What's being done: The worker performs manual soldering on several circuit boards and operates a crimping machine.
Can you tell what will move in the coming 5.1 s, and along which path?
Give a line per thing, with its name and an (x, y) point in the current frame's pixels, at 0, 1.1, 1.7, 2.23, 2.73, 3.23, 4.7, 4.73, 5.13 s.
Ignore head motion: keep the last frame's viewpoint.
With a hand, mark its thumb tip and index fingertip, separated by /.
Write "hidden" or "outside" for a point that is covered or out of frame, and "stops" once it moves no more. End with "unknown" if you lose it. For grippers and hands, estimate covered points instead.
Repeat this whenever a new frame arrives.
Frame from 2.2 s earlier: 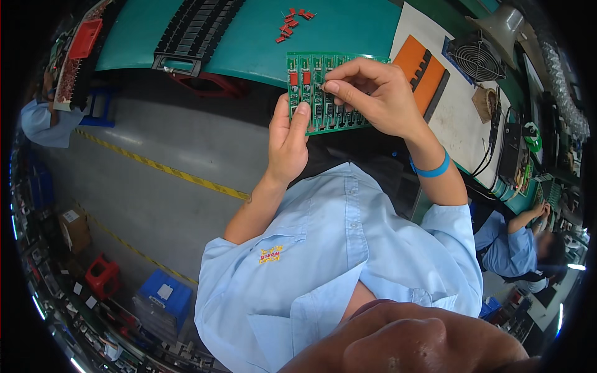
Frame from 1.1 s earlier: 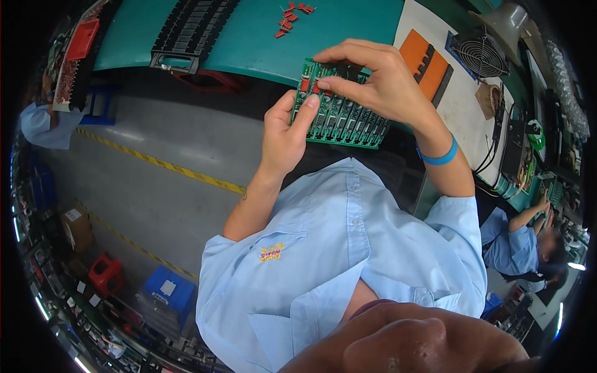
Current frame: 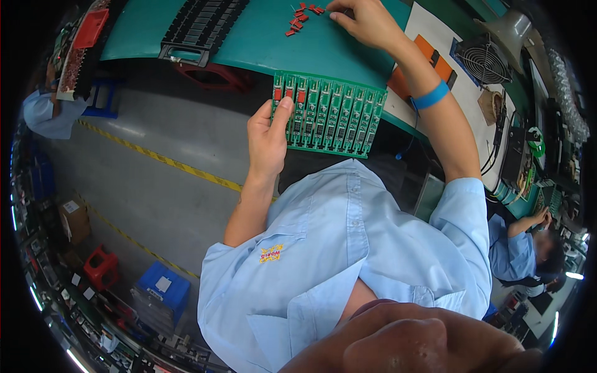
green circuit board panel: (326, 114) (339, 93) (344, 94) (343, 93) (344, 93) stops
small red capacitor: (301, 96) (317, 76) (327, 78) (325, 78) (326, 79) (332, 81) (336, 84) stops
small red capacitor: hidden (364, 68) (348, 86) (346, 86) (347, 87) (346, 92) (350, 92) (350, 92) (349, 84)
left hand: (286, 99)/(300, 102) (300, 85)/(316, 79) (311, 88)/(323, 86) (309, 88)/(322, 87) (310, 87)/(323, 87) (316, 92)/(326, 92) (320, 94)/(327, 94) stops
right hand: (326, 18)/(323, 13) (369, 75)/(365, 65) (357, 91)/(352, 84) (353, 91)/(350, 85) (356, 91)/(352, 86) (356, 94)/(351, 90) (357, 94)/(353, 91) (357, 94)/(353, 91) (354, 89)/(352, 84)

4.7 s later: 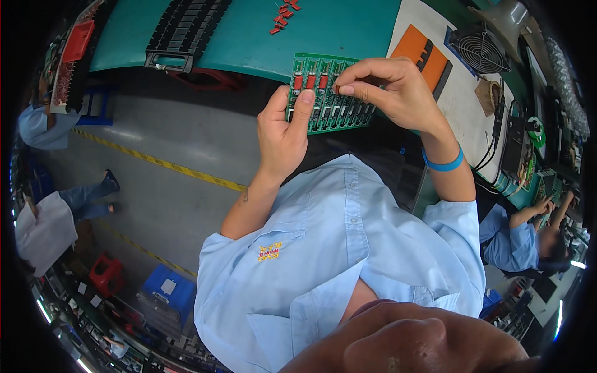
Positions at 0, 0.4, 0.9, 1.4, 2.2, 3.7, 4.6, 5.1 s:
green circuit board panel: (336, 93) (335, 94) (335, 91) (336, 95) (297, 98) (331, 88) stops
small red capacitor: (323, 82) (324, 81) (314, 77) (320, 83) (270, 88) (306, 74) (314, 79) (324, 70)
small red capacitor: (338, 90) (336, 81) (327, 76) (332, 83) (282, 85) (320, 73) (327, 78) (333, 70)
small red capacitor: hidden hidden hidden hidden hidden (357, 84) (346, 87) (346, 69)
left hand: (307, 94)/(315, 93) (309, 96)/(316, 94) (299, 89)/(312, 85) (304, 94)/(316, 90) (287, 113)/(274, 94) (317, 109)/(308, 88) (318, 114)/(310, 95) (330, 108)/(319, 90)
right hand: (345, 91)/(341, 88) (342, 86)/(340, 81) (349, 71)/(350, 58) (340, 83)/(340, 62) (322, 2)/outside (368, 89)/(362, 76) (354, 94)/(350, 83) (354, 73)/(349, 65)

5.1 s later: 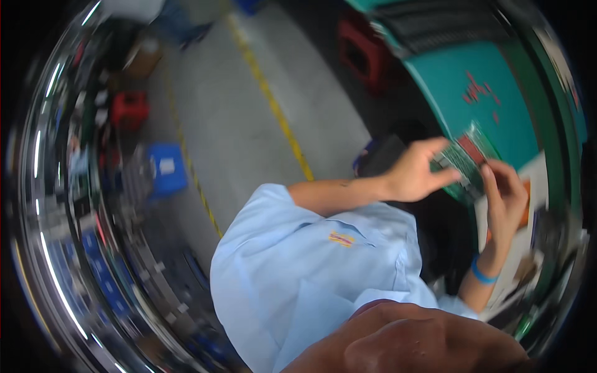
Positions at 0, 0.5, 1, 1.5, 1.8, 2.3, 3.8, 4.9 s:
green circuit board panel: (466, 165) (444, 133) (434, 126) (434, 130) (437, 133) (437, 133) (449, 136) (456, 141)
small red capacitor: (472, 151) (439, 111) (429, 106) (428, 108) (432, 111) (432, 111) (440, 108) (448, 117)
small red capacitor: (477, 157) (448, 117) (437, 111) (436, 114) (440, 117) (439, 116) (449, 114) (456, 124)
small red capacitor: (481, 163) (455, 123) (444, 117) (444, 120) (448, 123) (448, 122) (457, 121) (464, 132)
small red capacitor: hidden hidden hidden hidden hidden hidden (523, 131) (489, 163)
left hand: (454, 175)/(457, 158) (431, 145)/(433, 129) (423, 139)/(424, 120) (421, 142)/(422, 123) (425, 144)/(426, 125) (426, 144)/(426, 125) (432, 147)/(431, 118) (434, 152)/(434, 126)
right hand: (484, 170)/(485, 163) (485, 121)/(488, 117) (498, 105)/(502, 99) (508, 103)/(509, 101) (519, 101)/(518, 102) (524, 104)/(521, 99) (525, 138)/(524, 124) (487, 170)/(492, 158)

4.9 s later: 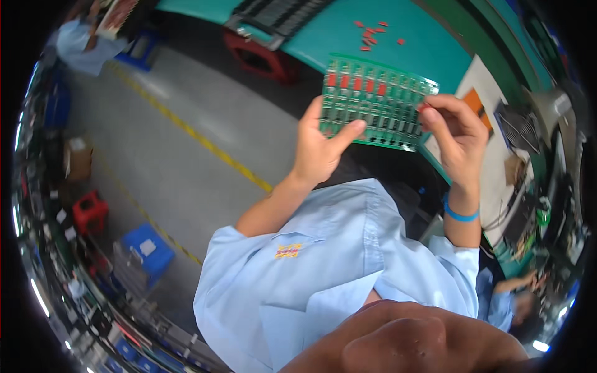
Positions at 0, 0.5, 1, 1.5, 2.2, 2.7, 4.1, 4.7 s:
green circuit board panel: (378, 103) (373, 112) (374, 113) (375, 113) (371, 115) (372, 116) (346, 100) (346, 105)
small red capacitor: (357, 84) (355, 94) (356, 94) (358, 96) (358, 98) (351, 88) (326, 75) (334, 82)
small red capacitor: (369, 86) (367, 95) (368, 97) (369, 99) (370, 101) (363, 93) (339, 78) (347, 85)
small red capacitor: (382, 89) (379, 99) (379, 100) (381, 101) (381, 105) (374, 99) (351, 83) (359, 89)
small red capacitor: (423, 107) (399, 112) (396, 112) (395, 113) (393, 108) (385, 104) (363, 86) (370, 93)
small red capacitor: (400, 41) (400, 41) (400, 41) (400, 41) (400, 41) (400, 41) (398, 97) (388, 100)
left hand: (359, 126)/(348, 101) (355, 133)/(346, 109) (355, 133)/(347, 111) (355, 135)/(347, 112) (353, 138)/(347, 113) (336, 133)/(337, 104) (339, 126)/(335, 94) (347, 133)/(337, 98)
right hand: (424, 116)/(424, 101) (403, 121)/(402, 111) (401, 121)/(398, 111) (399, 121)/(398, 112) (399, 119)/(399, 108) (407, 101)/(406, 90) (398, 113)/(400, 94) (391, 111)/(395, 99)

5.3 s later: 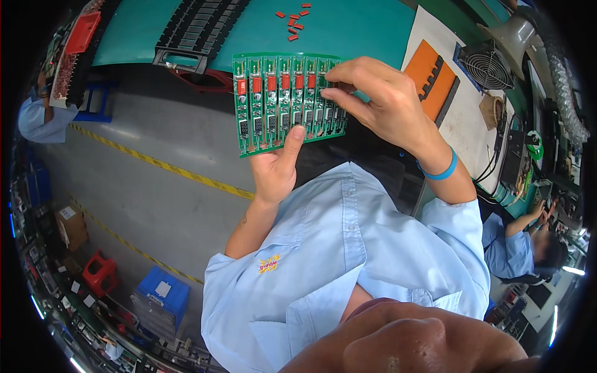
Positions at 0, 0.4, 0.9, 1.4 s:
green circuit board panel: (290, 103) (293, 107) (262, 110) (274, 101)
small red capacitor: (271, 83) (267, 90) (231, 98) (246, 84)
small red capacitor: (285, 82) (280, 91) (244, 95) (258, 82)
small red capacitor: (299, 81) (294, 91) (257, 93) (271, 80)
small red capacitor: (312, 81) (307, 91) (269, 91) (284, 77)
small red capacitor: (326, 85) (319, 91) (282, 90) (297, 77)
small red capacitor: hidden hidden (292, 31) (334, 76)
left hand: (299, 131)/(280, 99) (290, 136)/(276, 104) (264, 138)/(248, 111) (278, 126)/(260, 98)
right hand: (332, 96)/(333, 80) (316, 79)/(320, 58) (293, 36)/(296, 31) (341, 78)/(332, 69)

